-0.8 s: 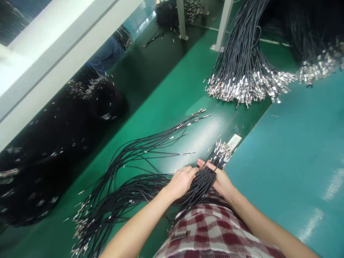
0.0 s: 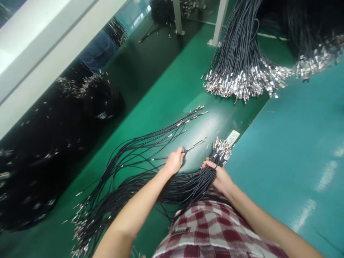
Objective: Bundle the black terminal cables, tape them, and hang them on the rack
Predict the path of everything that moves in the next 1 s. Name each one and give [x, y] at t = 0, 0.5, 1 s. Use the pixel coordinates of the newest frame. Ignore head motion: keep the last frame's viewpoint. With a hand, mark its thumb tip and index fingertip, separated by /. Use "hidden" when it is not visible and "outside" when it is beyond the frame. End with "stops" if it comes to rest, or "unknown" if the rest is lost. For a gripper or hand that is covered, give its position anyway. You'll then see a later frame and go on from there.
thick bundle of black terminal cables: [172, 188] [161, 186] [175, 186]
single black terminal cable: [184, 152] [202, 162] hidden
single black terminal cable: hidden [173, 154] [178, 144]
left hand: [182, 153]/[183, 155] [205, 163]/[202, 152] [179, 151]/[181, 149]

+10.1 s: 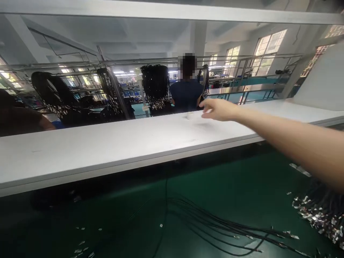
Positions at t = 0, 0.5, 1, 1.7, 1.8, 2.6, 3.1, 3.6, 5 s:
small roll of clear tape: [188, 115] [219, 239] outside outside outside outside outside outside hidden
right hand: [205, 122]/[204, 114] outside/[211, 226] outside outside outside outside outside outside outside

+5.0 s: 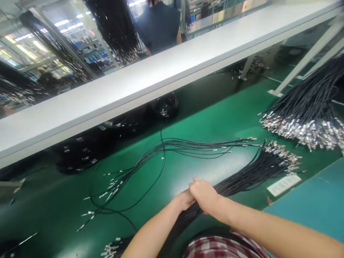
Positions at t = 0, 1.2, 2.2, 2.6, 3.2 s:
thick bundle of black terminal cables: [207, 197] [211, 210] [214, 209] [213, 210] [211, 211]
small roll of clear tape: hidden [206, 198] [221, 220] [221, 223] [205, 205]
left hand: [206, 191]/[204, 195] [208, 206]/[210, 196] [214, 209]/[215, 209] unknown
right hand: [202, 203]/[192, 195] [218, 208]/[211, 201] [215, 209]/[214, 211] [222, 223]/[216, 216] [220, 205]/[213, 205]

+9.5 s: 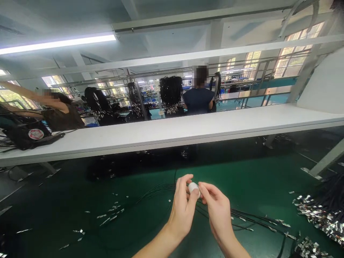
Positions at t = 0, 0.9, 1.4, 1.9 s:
small roll of clear tape: [193, 189] [167, 129] [167, 129] hidden
left hand: [197, 188]/[196, 181] [174, 169]/[172, 160] unknown
right hand: [200, 186]/[198, 187] outside outside unknown

